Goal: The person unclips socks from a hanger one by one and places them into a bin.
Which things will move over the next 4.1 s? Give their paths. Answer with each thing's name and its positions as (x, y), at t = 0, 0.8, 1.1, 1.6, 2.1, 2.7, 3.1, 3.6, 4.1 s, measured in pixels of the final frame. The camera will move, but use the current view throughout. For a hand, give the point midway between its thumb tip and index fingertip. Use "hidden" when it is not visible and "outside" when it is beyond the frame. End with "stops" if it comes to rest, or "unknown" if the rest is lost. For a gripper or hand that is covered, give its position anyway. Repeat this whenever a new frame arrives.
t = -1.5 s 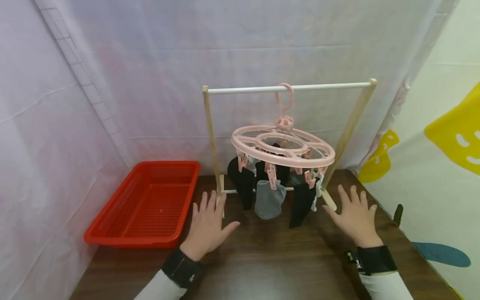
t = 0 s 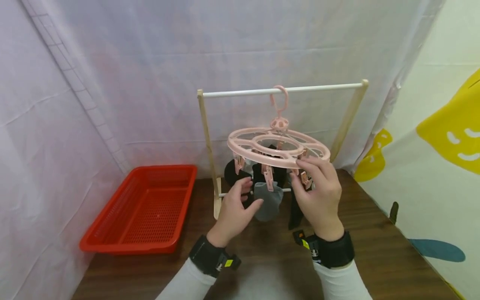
gray sock: (269, 203) (262, 207) (260, 210) (266, 217) (269, 219) (270, 219) (270, 219) (269, 221) (250, 221)
left hand: (254, 188) (264, 201) (263, 204) (266, 213) (268, 216) (268, 217) (268, 217) (266, 218) (250, 219)
right hand: (293, 167) (274, 191) (270, 191) (265, 185) (266, 184) stops

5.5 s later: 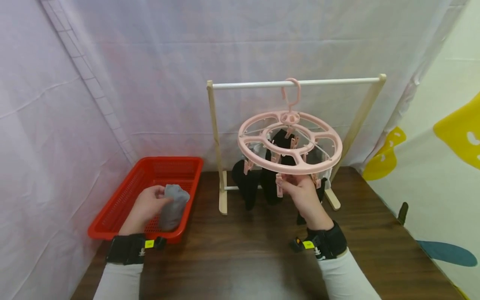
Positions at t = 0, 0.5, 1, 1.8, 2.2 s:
gray sock: (173, 207) (170, 217) stops
left hand: (170, 196) (163, 194) (179, 190) (256, 164) (259, 159)

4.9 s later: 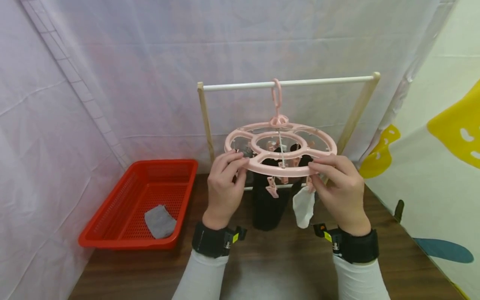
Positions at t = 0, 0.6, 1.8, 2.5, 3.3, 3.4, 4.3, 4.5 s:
black sock: (269, 208) (270, 208) (270, 214) (273, 218) (271, 218) (271, 219) stops
white sock: (303, 207) (292, 219) stops
left hand: (245, 162) (231, 168) (268, 204) (272, 210) stops
right hand: (306, 168) (305, 169) (302, 168) (301, 176) (278, 196) (275, 192) (268, 189) (268, 189)

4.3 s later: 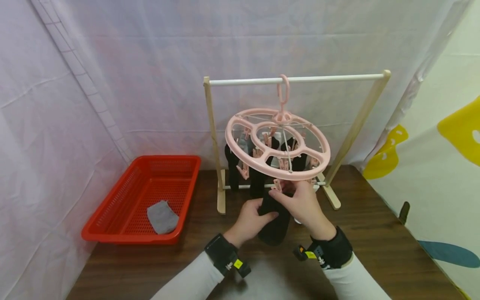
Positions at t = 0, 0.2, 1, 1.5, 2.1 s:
black sock: (276, 220) (276, 220) (276, 220) (275, 218) (252, 219)
left hand: (275, 209) (275, 210) (276, 210) (274, 209) (254, 210)

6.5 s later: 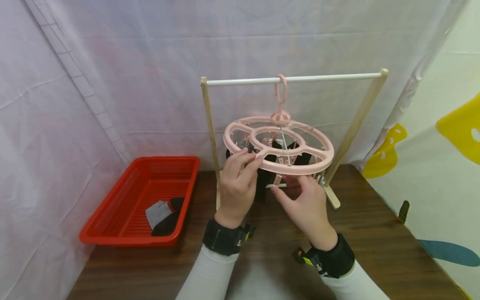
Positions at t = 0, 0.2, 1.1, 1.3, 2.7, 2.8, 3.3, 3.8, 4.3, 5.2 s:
white sock: hidden hidden (304, 209) (303, 209) (277, 214) (273, 214) (275, 211) (265, 213) (264, 209) (273, 213)
left hand: (257, 160) (256, 159) (251, 159) (252, 160) (251, 160) (249, 159) (244, 158) (251, 162) (235, 168) (266, 203)
right hand: (276, 183) (281, 186) (317, 165) (315, 165) (313, 164) (316, 164) (318, 165) (309, 169) (306, 169) (305, 169)

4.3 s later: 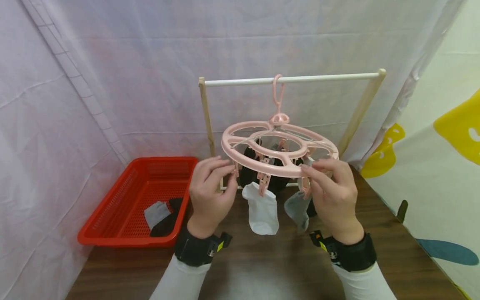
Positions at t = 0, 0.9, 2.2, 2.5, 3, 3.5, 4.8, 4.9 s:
pink round clip hanger: (279, 146) (279, 146) (271, 143) stops
white sock: (262, 209) (271, 213) (267, 221) (265, 220) (263, 218) (265, 221) (271, 225) (271, 225)
left hand: (233, 169) (264, 203) (266, 214) (264, 212) (263, 210) (265, 214) (269, 219) (269, 219)
right hand: (303, 169) (302, 169) (281, 188) (271, 201) (269, 201) (267, 191) (268, 195) (268, 194)

